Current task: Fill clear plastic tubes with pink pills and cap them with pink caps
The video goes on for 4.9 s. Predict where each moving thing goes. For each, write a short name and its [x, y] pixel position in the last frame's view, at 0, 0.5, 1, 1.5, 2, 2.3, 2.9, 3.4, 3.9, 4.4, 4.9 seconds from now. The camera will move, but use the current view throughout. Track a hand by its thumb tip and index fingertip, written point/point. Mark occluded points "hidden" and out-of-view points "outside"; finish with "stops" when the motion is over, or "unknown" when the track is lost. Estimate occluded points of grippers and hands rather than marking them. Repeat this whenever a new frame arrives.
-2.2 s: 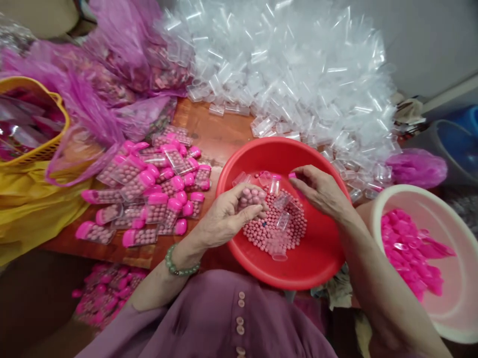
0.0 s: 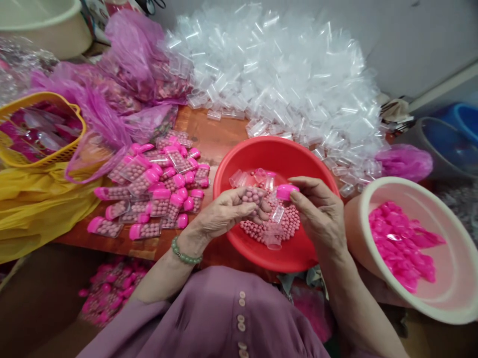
clear tube of pink pills: [252, 198] [255, 205] [255, 203] [254, 203] [258, 201] [254, 197] [254, 192] [247, 192] stops
pink cap: [286, 192] [266, 191] [277, 190] [283, 189] [269, 188] [288, 178] [279, 193] [281, 192] [282, 191] [272, 189] [281, 171]
left hand: [260, 207]/[266, 201] [264, 214]/[272, 209] [263, 210]/[268, 208] [261, 206]/[269, 203] [266, 207]/[278, 198] [263, 200]/[271, 190] [262, 203]/[267, 188] [258, 210]/[262, 183] [255, 208]/[267, 187] [264, 199]/[266, 189] [267, 194]/[266, 190]
right hand: [290, 192]/[290, 183] [268, 193]/[266, 184] [277, 194]/[275, 183] [283, 194]/[282, 184] [271, 191]/[274, 183] [290, 180]/[294, 173] [276, 184]/[277, 190] [240, 213]/[231, 206] [271, 171]/[269, 175] [264, 172]/[261, 179] [281, 153]/[272, 157]

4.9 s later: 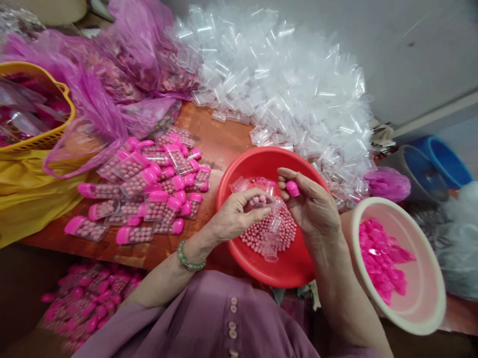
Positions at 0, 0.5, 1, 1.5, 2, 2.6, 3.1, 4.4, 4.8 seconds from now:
pink cap: [292, 188] [276, 192] [273, 192] [266, 196] [266, 196] [264, 194] [267, 196] stops
left hand: [279, 212]/[276, 206] [284, 217]/[279, 212] [281, 214]/[273, 211] [285, 215]/[273, 213] [276, 211]/[272, 214] [277, 204]/[269, 214] [279, 204]/[271, 217] [276, 214]/[283, 211] [282, 214]/[279, 211]
right hand: [296, 171]/[284, 172] [275, 185]/[276, 180] [273, 196]/[277, 184] [270, 198]/[270, 190] [270, 198]/[269, 193] [249, 222]/[260, 186] [253, 216]/[261, 183] [269, 204]/[268, 200] [269, 201]/[269, 197]

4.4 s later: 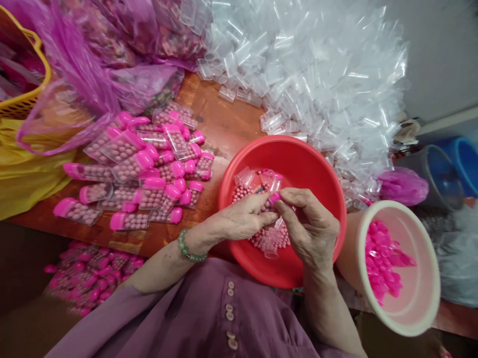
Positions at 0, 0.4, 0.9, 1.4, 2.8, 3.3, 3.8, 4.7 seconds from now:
left hand: [286, 217]/[294, 212] [295, 219]/[290, 212] [294, 210]/[286, 212] [283, 183]/[290, 214] [268, 223]/[282, 235] [168, 133]/[166, 129] [126, 131]/[116, 111] [120, 123]/[131, 125]
right hand: [279, 204]/[279, 200] [279, 201]/[280, 196] [258, 215]/[280, 182] [253, 216]/[277, 184] [247, 244]/[266, 225] [294, 196]/[293, 182] [281, 197]/[277, 190] unknown

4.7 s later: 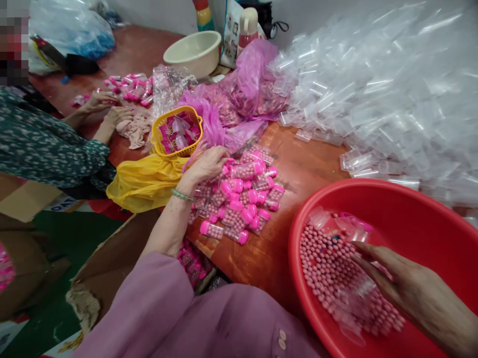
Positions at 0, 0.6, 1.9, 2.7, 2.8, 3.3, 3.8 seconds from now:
pill tube with pink cap: hidden [220, 165] [277, 210] [305, 214] [305, 214] [347, 245] [372, 261]
left hand: [224, 160]/[228, 161] [216, 157]/[219, 154] [271, 206]/[290, 216] [309, 213]/[319, 224] [315, 219]/[322, 224] [357, 259]/[370, 257] unknown

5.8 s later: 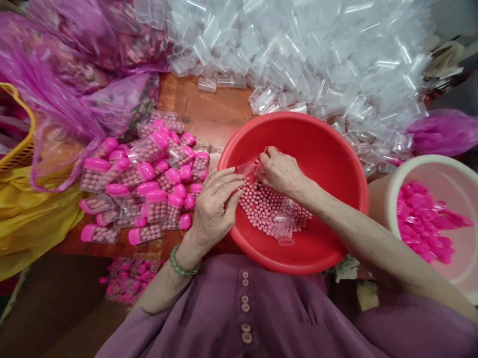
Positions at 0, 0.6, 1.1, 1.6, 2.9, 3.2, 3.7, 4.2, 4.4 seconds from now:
clear tube of pink pills: [253, 172] hidden hidden [275, 209] [280, 208] [285, 202] [277, 193] [271, 189] [260, 179]
left hand: [239, 190]/[248, 185] [239, 189]/[248, 187] [241, 189]/[248, 187] [270, 229]/[283, 221] [293, 218]/[288, 206] [294, 216]/[292, 200] [288, 213]/[288, 186] [285, 191]/[276, 186] [277, 183]/[269, 174]
right hand: [258, 172]/[259, 163] [248, 219]/[250, 213] [256, 238]/[245, 231] [280, 228]/[249, 211] [302, 188]/[291, 186] [294, 189]/[284, 188] [293, 183]/[284, 183] [300, 172]/[294, 171] [289, 179]/[286, 175]

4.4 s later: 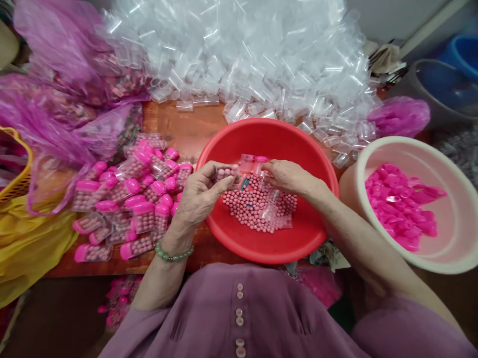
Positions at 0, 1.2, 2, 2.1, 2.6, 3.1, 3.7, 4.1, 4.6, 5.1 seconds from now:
clear tube of pink pills: [226, 176] [229, 174] [237, 190] [242, 193] [250, 198] [250, 200] [246, 197] [244, 195] [244, 197] [243, 190]
pink cap: [261, 159] [262, 155] [265, 193] [266, 197] [282, 181] [270, 185] [248, 178] [245, 177] [245, 180] [247, 176]
left hand: [238, 177]/[235, 171] [240, 174]/[235, 171] [265, 196]/[247, 191] [271, 202]/[251, 193] [265, 207]/[262, 196] [263, 206]/[260, 200] [256, 210]/[258, 197] [250, 193]/[255, 189] [251, 193]/[259, 191] [256, 188]/[263, 186]
right hand: [266, 177]/[264, 174] [272, 158]/[268, 157] [277, 193]/[287, 177] [273, 189]/[281, 184] [276, 187]/[267, 174] [271, 188]/[262, 181] [248, 177]/[246, 173] [234, 207]/[240, 170] [235, 211]/[241, 170] [247, 179]/[249, 172]

